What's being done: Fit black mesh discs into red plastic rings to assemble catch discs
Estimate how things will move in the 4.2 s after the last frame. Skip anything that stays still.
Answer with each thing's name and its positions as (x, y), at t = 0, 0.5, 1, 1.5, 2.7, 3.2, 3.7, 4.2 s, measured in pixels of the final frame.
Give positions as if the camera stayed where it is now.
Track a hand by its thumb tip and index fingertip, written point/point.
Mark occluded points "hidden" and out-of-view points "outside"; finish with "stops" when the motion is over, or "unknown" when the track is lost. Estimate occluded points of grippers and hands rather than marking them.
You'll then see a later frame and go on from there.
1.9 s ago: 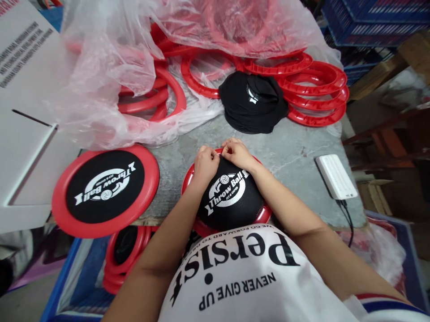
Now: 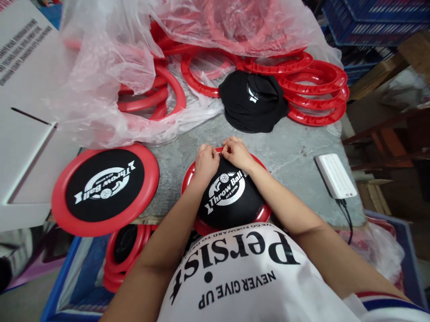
left hand: (214, 153)/(217, 157) (207, 165)/(208, 165) (209, 167)/(210, 166) (215, 162)/(219, 158) (220, 156)/(221, 157) (219, 153)/(220, 156) (221, 156)/(222, 155) (216, 159)/(217, 147)
right hand: (224, 151)/(224, 154) (226, 151)/(221, 150) (225, 151)/(222, 150) (238, 155)/(236, 153) (230, 154)/(231, 157) (230, 153)/(232, 157) (231, 151)/(229, 154) (230, 152)/(227, 152)

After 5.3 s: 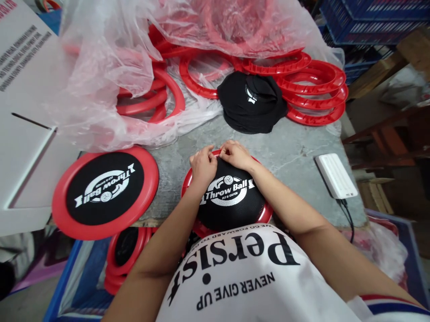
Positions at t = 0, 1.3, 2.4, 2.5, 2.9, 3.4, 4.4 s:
left hand: (211, 156)/(213, 147) (211, 158)/(216, 159) (206, 164)/(206, 166) (206, 163)/(207, 165) (204, 161)/(206, 165) (200, 162)/(203, 166) (205, 159)/(207, 163)
right hand: (221, 154)/(222, 158) (221, 154)/(222, 158) (223, 152)/(222, 155) (223, 152)/(222, 155) (215, 155)/(212, 157) (217, 160)/(216, 162) (212, 156)/(215, 161)

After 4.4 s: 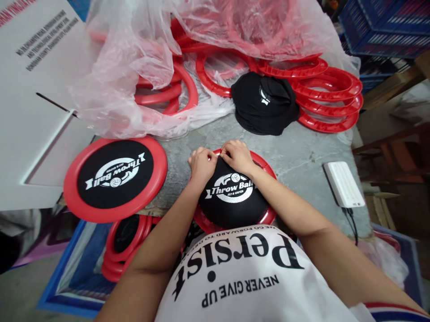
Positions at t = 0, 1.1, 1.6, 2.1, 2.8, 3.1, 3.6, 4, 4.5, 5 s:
red ring with black mesh disc: (234, 192) (234, 192) (234, 192) (233, 192) (234, 191) (234, 191) (243, 188) (236, 191) stops
left hand: (214, 155)/(215, 160) (213, 155)/(215, 158) (212, 156)/(215, 158) (205, 157)/(214, 155) (209, 157)/(218, 151) (199, 161)/(207, 157) (213, 170)/(218, 160) (220, 154)/(226, 151) (229, 154)/(230, 155) (226, 153)/(228, 155)
right hand: (221, 153)/(223, 158) (224, 153)/(224, 158) (226, 154)/(221, 154) (236, 148)/(227, 148) (239, 148)/(226, 147) (237, 147)/(231, 144) (254, 150)/(251, 150) (243, 148)/(240, 147) (234, 153)/(234, 155) (234, 152)/(235, 154)

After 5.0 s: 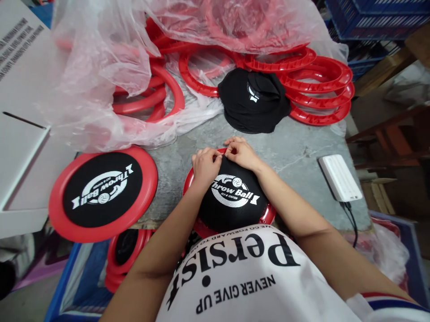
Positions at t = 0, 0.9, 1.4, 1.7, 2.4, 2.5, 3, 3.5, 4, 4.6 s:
left hand: (218, 156)/(220, 158) (218, 156)/(220, 158) (217, 154)/(219, 159) (216, 152)/(220, 155) (212, 159)/(214, 160) (212, 158)/(214, 160) stops
right hand: (226, 154)/(227, 156) (226, 153)/(228, 156) (226, 153)/(228, 156) (227, 151)/(227, 154) (221, 156)/(220, 159) (222, 157)/(221, 159) (220, 155)/(220, 159) stops

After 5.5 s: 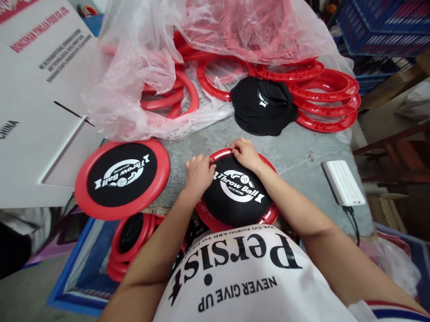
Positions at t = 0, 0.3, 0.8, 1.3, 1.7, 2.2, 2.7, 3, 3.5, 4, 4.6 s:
left hand: (212, 164)/(213, 163) (220, 159)/(225, 158) (229, 153)/(230, 154) (227, 151)/(229, 155) (226, 151)/(228, 155) (226, 152)/(229, 155) (226, 151)/(228, 155) (226, 152)/(228, 155) (227, 152)/(229, 156) (226, 151)/(228, 155) (221, 147)/(225, 146)
right hand: (234, 150)/(230, 151) (243, 150)/(238, 152) (236, 152)/(234, 152) (237, 151)/(236, 154) (236, 150)/(235, 154) (236, 149)/(236, 153) (237, 149)/(236, 153) (237, 149)/(237, 154) (237, 149)/(236, 154) (238, 148)/(235, 152) (242, 142)/(238, 141)

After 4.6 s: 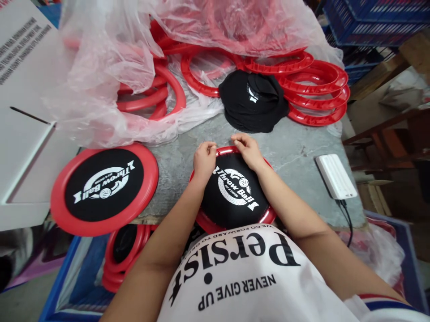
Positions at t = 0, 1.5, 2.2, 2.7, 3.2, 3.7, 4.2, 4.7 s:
left hand: (213, 148)/(216, 146) (189, 162)/(189, 155) (210, 162)/(214, 151) (221, 154)/(224, 155) (221, 154)/(223, 157) stops

